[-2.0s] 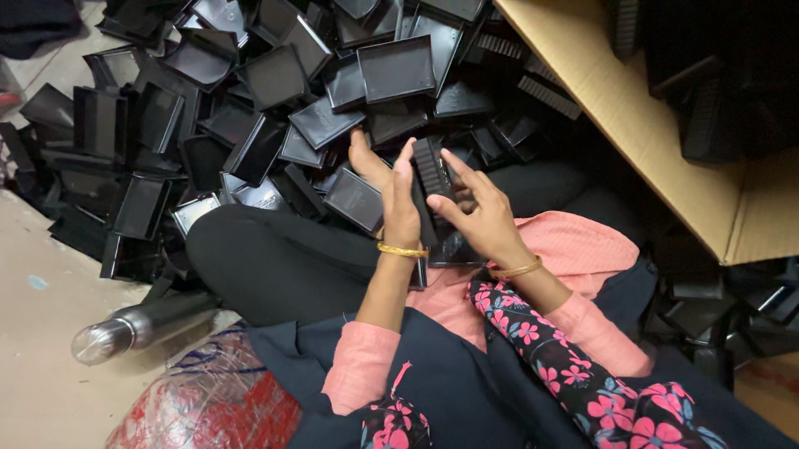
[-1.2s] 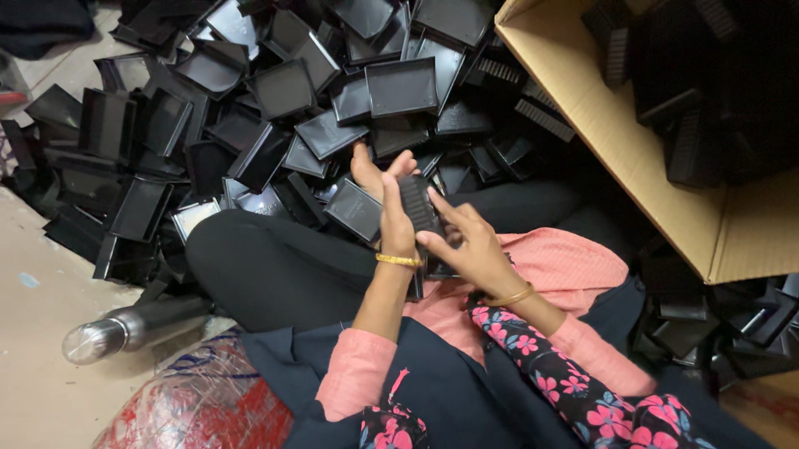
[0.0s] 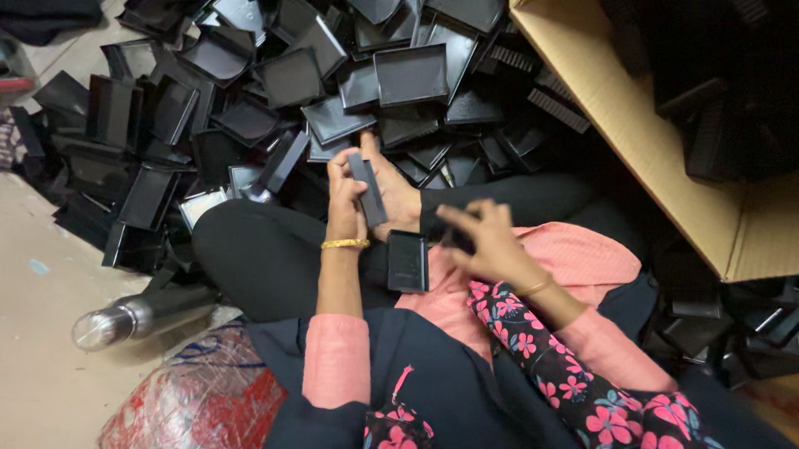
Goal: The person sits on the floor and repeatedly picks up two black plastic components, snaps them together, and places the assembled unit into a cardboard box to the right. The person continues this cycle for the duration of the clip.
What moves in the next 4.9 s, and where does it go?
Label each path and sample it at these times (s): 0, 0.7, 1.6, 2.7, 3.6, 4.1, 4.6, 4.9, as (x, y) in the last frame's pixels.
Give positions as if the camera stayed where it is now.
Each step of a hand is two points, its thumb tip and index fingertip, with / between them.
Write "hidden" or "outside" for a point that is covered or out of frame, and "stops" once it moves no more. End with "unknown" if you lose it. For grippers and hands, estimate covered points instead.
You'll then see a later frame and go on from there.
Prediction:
black plastic tray: (367, 190) (424, 214) (611, 83) hidden hidden hidden hidden hidden
black ribbed plastic lid: (459, 233) (438, 206) (612, 92) hidden hidden hidden hidden hidden
black ribbed plastic lid: (407, 261) (407, 261) (407, 261) (431, 208) (430, 221) hidden hidden hidden
black plastic tray: hidden hidden hidden (390, 193) (422, 228) hidden hidden hidden
black plastic tray: (282, 160) (282, 160) (282, 160) (282, 160) (282, 160) (282, 160) (352, 174) (377, 196)
black ribbed plastic lid: hidden hidden hidden hidden hidden hidden (489, 146) (446, 198)
left hand: (364, 182)/(355, 152) (397, 173)/(422, 154) (360, 167)/(353, 170) (351, 163)/(369, 140) (391, 169)/(387, 190) (351, 211)/(337, 197) (320, 147)/(316, 137) (345, 172)/(352, 148)
right hand: (454, 256)/(445, 210) (443, 227)/(453, 188) (632, 150)/(607, 145) (436, 247)/(448, 194) (440, 244)/(448, 219) (718, 109)/(669, 83) (500, 171)/(508, 137) (484, 213)/(471, 192)

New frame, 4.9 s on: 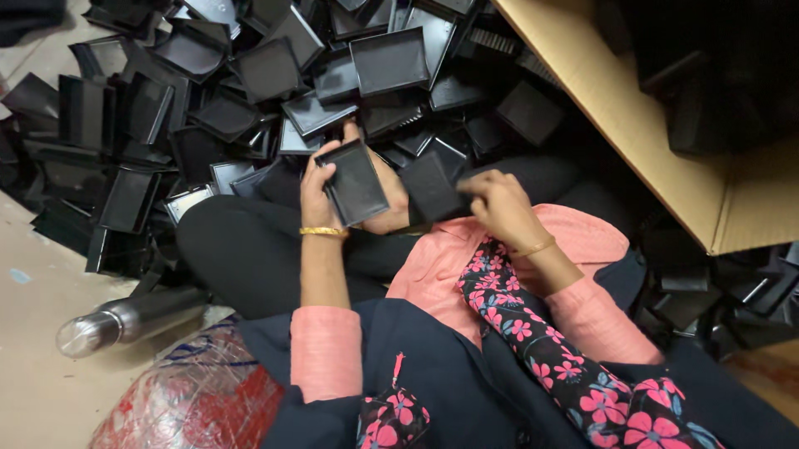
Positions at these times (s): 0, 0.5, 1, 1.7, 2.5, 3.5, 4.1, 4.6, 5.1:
black plastic tray: (353, 183) (335, 177) (374, 179) (390, 193) hidden hidden hidden hidden hidden
black ribbed plastic lid: (390, 61) (400, 122) (410, 183) (394, 208) hidden hidden hidden hidden hidden
black ribbed plastic lid: (433, 186) (428, 191) hidden hidden (421, 183) (400, 157) (395, 169) (394, 183) hidden
black plastic tray: (268, 70) (268, 70) (268, 70) (268, 70) (298, 65) (380, 176) (382, 179) (390, 196) hidden
left hand: (330, 165)/(336, 140) (287, 160)/(318, 127) (331, 155)/(369, 139) (343, 152)/(363, 171) (347, 122)/(337, 94) (341, 143)/(371, 125) (343, 147)/(354, 117) (346, 148)/(350, 173) (320, 68)/(293, 55)
right hand: (472, 199)/(458, 178) (401, 113)/(351, 85) (407, 208)/(428, 183) (417, 213)/(414, 201) (414, 209)/(436, 152) (407, 198)/(413, 145) (400, 213)/(402, 160) (409, 213)/(410, 189) (563, 101)/(542, 98)

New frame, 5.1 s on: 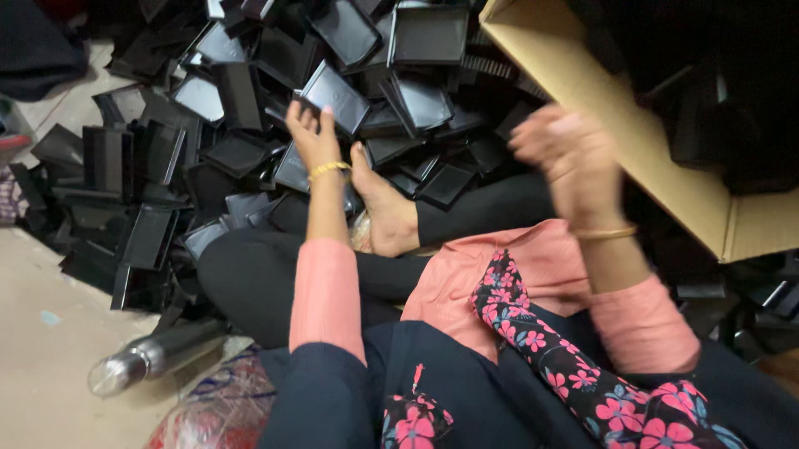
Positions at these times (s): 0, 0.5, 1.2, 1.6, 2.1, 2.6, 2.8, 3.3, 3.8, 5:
black plastic tray: (332, 100) (339, 206) (387, 202) (401, 229) (571, 58) hidden hidden hidden hidden hidden
black ribbed plastic lid: hidden (449, 125) (398, 192) (407, 217) (576, 69) hidden hidden hidden hidden hidden
black plastic tray: hidden hidden (335, 192) (335, 192) (338, 187) (340, 182) (353, 200) (367, 206) (373, 212) hidden
black ribbed plastic lid: (446, 182) (446, 182) (446, 182) (446, 182) (446, 182) (437, 189) (430, 200) (427, 206) (382, 203) hidden
left hand: (326, 102)/(300, 91) (296, 184)/(318, 159) (358, 175)/(356, 143) (359, 176)/(374, 188) (358, 141)/(341, 133) (337, 172)/(315, 141) (307, 183)/(333, 162) (319, 181)/(351, 163) (339, 183)/(361, 157) (336, 186)/(294, 152)
right hand: (562, 122)/(541, 120) (451, 139)/(454, 115) (398, 222)/(403, 175) (420, 213)/(409, 225) (592, 115)/(560, 96) (434, 212)/(431, 188) (463, 204)/(465, 168) (432, 230)/(430, 186) (386, 228)/(390, 188) (392, 144)/(379, 122)

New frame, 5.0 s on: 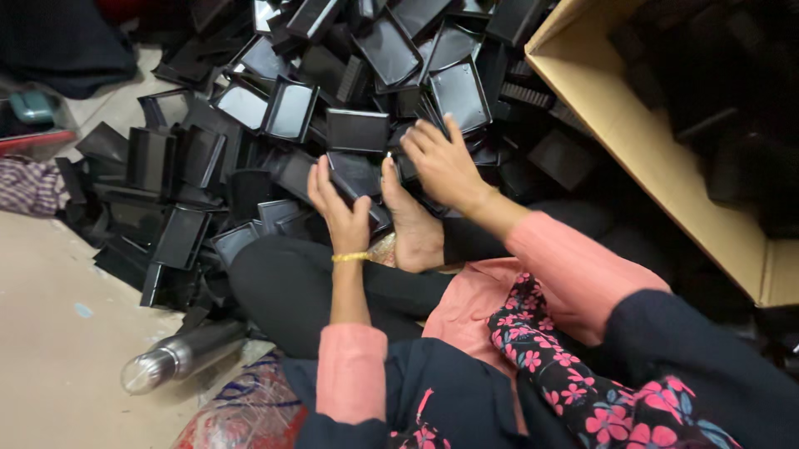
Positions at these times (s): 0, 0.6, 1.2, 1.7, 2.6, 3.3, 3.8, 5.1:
black plastic tray: (357, 193) (407, 221) (418, 233) (690, 76) hidden hidden hidden hidden
black ribbed plastic lid: (424, 118) (417, 190) (422, 218) (695, 67) hidden hidden hidden hidden
black plastic tray: (357, 131) (357, 131) (357, 131) (357, 131) (340, 221) (415, 234) (418, 228) hidden
left hand: (364, 198)/(326, 163) (388, 192)/(380, 163) (383, 189)/(381, 206) (404, 132)/(397, 112) (296, 210)/(319, 178) (374, 199)/(404, 176) (369, 194)/(404, 169) (350, 219)/(340, 176)
right hand: (422, 161)/(410, 139) (417, 220)/(424, 185) (448, 225)/(433, 219) (688, 143)/(651, 138) (372, 116)/(366, 102) (439, 241)/(446, 186) (427, 261)/(431, 204) (501, 162)/(491, 139)

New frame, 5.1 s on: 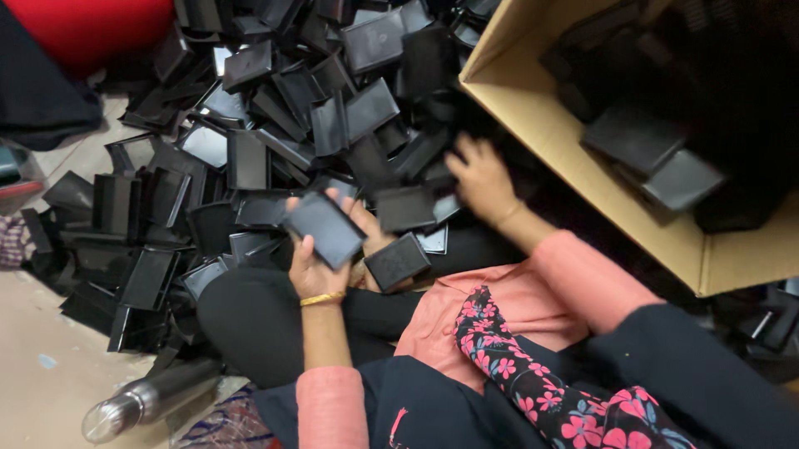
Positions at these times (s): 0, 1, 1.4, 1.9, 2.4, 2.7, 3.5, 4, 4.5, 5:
black plastic tray: (325, 229) (406, 250) (414, 256) (434, 233) hidden hidden hidden hidden hidden hidden
black ribbed plastic lid: hidden (418, 241) (419, 240) (437, 222) hidden hidden hidden hidden hidden hidden
black plastic tray: hidden hidden hidden hidden (400, 233) (398, 233) (394, 246) (372, 243) (342, 240) (385, 245)
black ribbed plastic lid: hidden hidden hidden hidden (455, 176) (505, 232) (507, 236) (431, 286) (399, 280) (419, 245)
left hand: (313, 246)/(302, 206) (374, 214)/(393, 191) (398, 223)/(413, 210) (402, 222)/(397, 223) (403, 267)/(405, 248) (409, 257)/(403, 248) (344, 216)/(380, 206) (320, 219)/(355, 204) (284, 222)/(319, 201) (345, 216)/(378, 191)
right hand: (463, 180)/(450, 160) (410, 274)/(423, 217) (434, 263)/(423, 232) (451, 239)/(474, 238) (451, 210)/(458, 182) (519, 226)/(512, 202) (510, 252)/(514, 212) (462, 250)/(464, 232) (405, 291)/(389, 262) (419, 264)/(432, 203)

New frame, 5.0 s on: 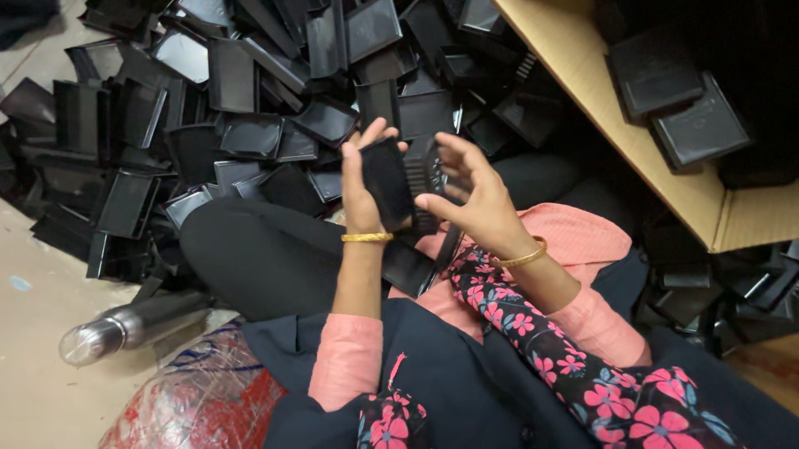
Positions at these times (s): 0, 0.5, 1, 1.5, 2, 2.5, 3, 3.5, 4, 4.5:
black plastic tray: (386, 183) (407, 201) (422, 194) hidden hidden hidden hidden hidden hidden hidden
black plastic tray: hidden hidden hidden (409, 184) (386, 188) (408, 198) (411, 199) (419, 216) hidden hidden
black ribbed plastic lid: hidden hidden hidden hidden (446, 130) (432, 182) (421, 188) (424, 205) hidden hidden
black plastic tray: hidden hidden hidden hidden hidden (377, 119) (377, 119) (377, 119) (376, 98) (409, 141)
black ribbed plastic lid: hidden hidden hidden hidden hidden (499, 112) (499, 112) (499, 112) (499, 112) (464, 142)
left hand: (343, 147)/(380, 123) (381, 154)/(409, 129) (380, 147)/(381, 160) (385, 178)/(391, 153) (344, 153)/(380, 137) (375, 151)/(416, 129) (374, 160)/(397, 136) (387, 159)/(376, 186) (413, 126)/(404, 122) (390, 173)/(364, 111)
right hand: (421, 204)/(440, 139) (420, 203)/(425, 151) (443, 203)/(460, 195) (479, 129)/(479, 101) (470, 141)/(473, 119) (435, 214)/(449, 161) (429, 219)/(429, 177) (428, 226)/(432, 215) (546, 117)/(542, 113) (490, 150)/(496, 114)

